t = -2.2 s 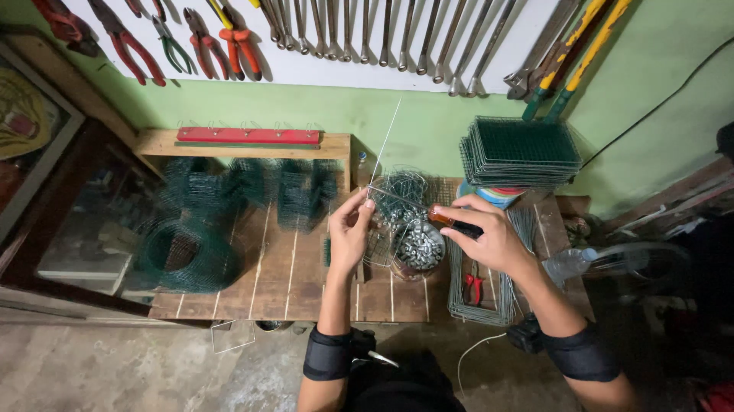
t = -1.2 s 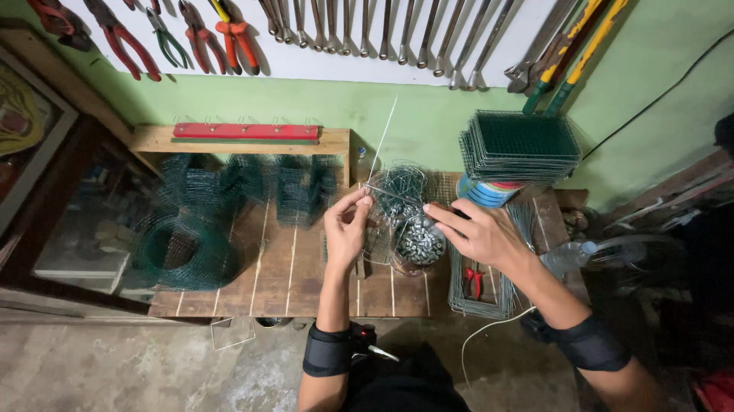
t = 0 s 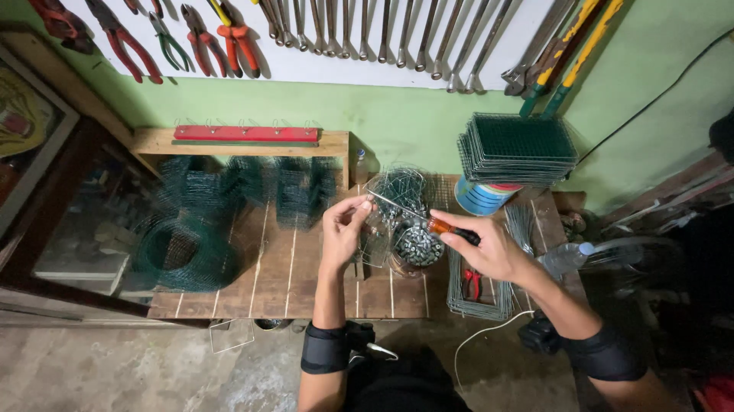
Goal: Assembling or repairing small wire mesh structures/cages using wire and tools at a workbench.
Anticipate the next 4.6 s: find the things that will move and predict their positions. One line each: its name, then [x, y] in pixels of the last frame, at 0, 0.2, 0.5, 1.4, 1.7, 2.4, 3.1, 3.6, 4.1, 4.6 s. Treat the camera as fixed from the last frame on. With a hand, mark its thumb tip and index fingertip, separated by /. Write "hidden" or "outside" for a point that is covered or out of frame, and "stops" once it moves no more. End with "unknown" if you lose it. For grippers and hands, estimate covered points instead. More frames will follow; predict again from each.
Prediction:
orange and black handled screwdriver: [435, 224] [434, 222] [433, 219] [435, 218] [434, 219] [430, 218] [429, 224] [430, 217] [428, 215] [459, 210]
right hand: [445, 237]/[433, 207] [445, 233]/[432, 208] [441, 234]/[428, 207] [444, 231]/[435, 206] [441, 231]/[432, 206] [443, 232]/[429, 208] [437, 244]/[424, 212] [450, 237]/[426, 215] [452, 227]/[423, 214] [461, 223]/[462, 205]

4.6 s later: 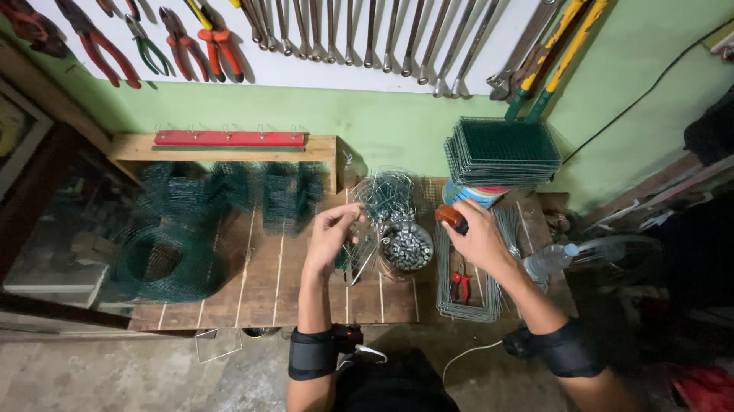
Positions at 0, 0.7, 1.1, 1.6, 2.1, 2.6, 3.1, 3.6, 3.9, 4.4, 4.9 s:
orange and black handled screwdriver: [445, 213] [431, 185] [432, 176] [405, 182] [423, 228] [422, 227] [419, 223] [416, 220] [413, 220] [410, 223] [411, 226]
silver wire frame with mesh panel: [359, 246] [352, 239] [342, 213] [333, 230] [329, 237] [331, 237] [331, 239] [329, 239] [327, 239] [327, 245] [328, 248]
left hand: [355, 211]/[365, 206] [321, 202]/[337, 200] [373, 220]/[375, 199] [380, 216]/[375, 200] [365, 206]/[365, 197] [367, 206]/[366, 194] [366, 209]/[365, 197] [364, 209]/[361, 198] stops
right hand: [447, 226]/[448, 208] [406, 211]/[413, 200] [402, 196]/[415, 186] [389, 201]/[395, 195] [421, 243]/[419, 213] [425, 243]/[418, 214] [422, 239]/[414, 209] [418, 233]/[411, 209] [417, 233]/[408, 209] [414, 238]/[407, 212] [413, 243]/[407, 213]

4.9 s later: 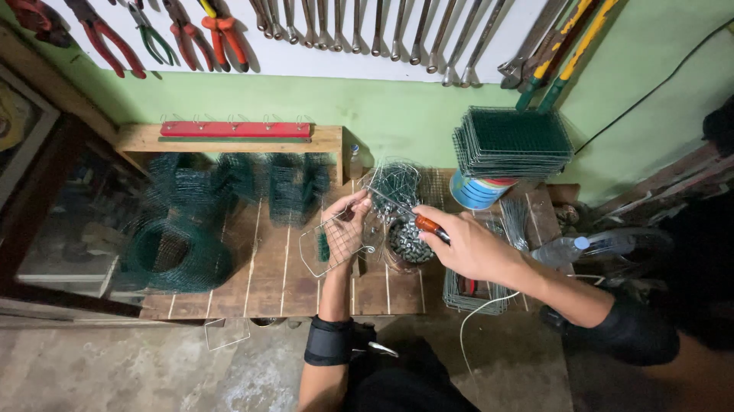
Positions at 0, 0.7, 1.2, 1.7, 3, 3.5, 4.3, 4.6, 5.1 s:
orange and black handled screwdriver: [420, 220] [405, 228] [418, 229] [421, 226] [420, 227] [421, 224] [407, 229] [410, 232] [414, 233]
left hand: [369, 201]/[365, 191] [368, 197]/[364, 190] [363, 196]/[355, 182] [367, 199]/[365, 198] [371, 201]/[368, 192] [374, 201]/[371, 190] [367, 200]/[365, 195] [364, 202]/[362, 201] [364, 200]/[358, 206]
right hand: [422, 237]/[416, 206] [415, 236]/[404, 231] [429, 232]/[413, 218] [424, 240]/[411, 215] [423, 239]/[410, 217] [430, 234]/[415, 214] [413, 239]/[401, 217] [421, 243]/[407, 221] [430, 237]/[411, 220]

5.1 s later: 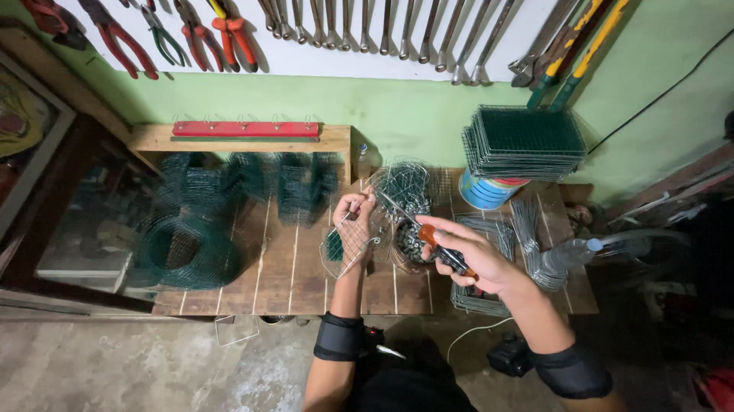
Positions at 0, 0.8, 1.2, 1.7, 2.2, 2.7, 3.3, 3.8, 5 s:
left hand: [372, 198]/[366, 204] [373, 199]/[367, 204] [374, 200]/[368, 205] [374, 199]/[368, 203] [376, 200]/[370, 205] [376, 200]/[371, 202] [375, 200]/[371, 204] [376, 202]/[374, 191] [378, 209]/[378, 201]
right hand: [439, 235]/[419, 218] [438, 234]/[418, 219] [436, 233]/[418, 217] [438, 235]/[419, 219] [440, 235]/[421, 219] [440, 236]/[421, 220] [437, 238]/[419, 221] [420, 252]/[409, 220] [435, 232]/[432, 222]

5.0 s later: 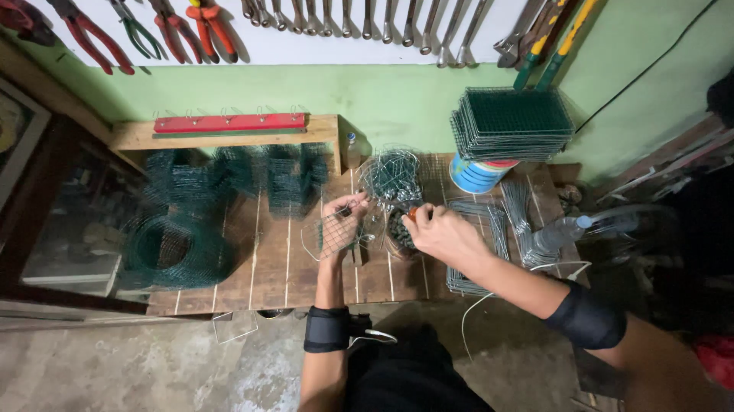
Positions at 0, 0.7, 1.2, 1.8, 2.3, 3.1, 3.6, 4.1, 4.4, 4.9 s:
orange and black handled screwdriver: [413, 213] [458, 197] [467, 179] [477, 184] [484, 184] [479, 181] [476, 184] [464, 252] [458, 254] hidden
silver wire frame with mesh panel: [334, 231] [339, 221] [372, 206] [385, 211] [390, 211] [385, 218] [372, 205] [362, 206] [357, 210] [349, 211]
left hand: [366, 204]/[365, 195] [382, 199]/[373, 189] [410, 203]/[403, 182] [423, 201]/[421, 190] [426, 202]/[425, 191] [427, 206]/[423, 196] [415, 200]/[406, 183] [406, 201]/[396, 183] [399, 203]/[387, 184] [389, 200]/[377, 182]
right hand: [423, 223]/[419, 213] [435, 215]/[447, 213] [430, 200]/[447, 192] [441, 204]/[457, 202] [446, 200]/[462, 197] [446, 195]/[457, 192] [464, 191]/[462, 194] [457, 255]/[465, 263] [450, 259]/[461, 259] [432, 228]/[440, 224]

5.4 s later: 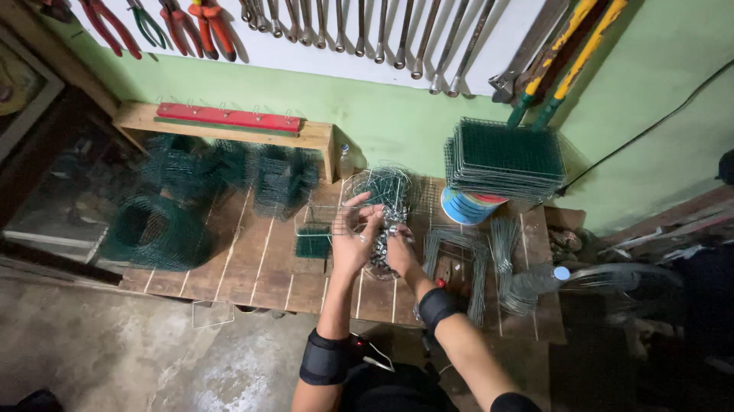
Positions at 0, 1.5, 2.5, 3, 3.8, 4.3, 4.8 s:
silver wire frame with mesh panel: [339, 221] [301, 193] [280, 211] [284, 226] [289, 227] [359, 276] [370, 270]
small metal spring: [396, 231] [419, 183] [409, 198] [398, 200] [369, 224] [365, 218] [362, 213]
left hand: [379, 214]/[369, 195] [353, 187]/[345, 165] [339, 210]/[332, 183] [343, 229]/[339, 200] [343, 228]/[341, 203] [349, 238]/[353, 213] [353, 215]/[366, 208]
right hand: [390, 241]/[383, 235] [420, 189]/[428, 173] [413, 206]/[415, 198] [405, 208]/[408, 191] [383, 214]/[381, 200] [379, 215]/[380, 208] [367, 214]/[366, 209]

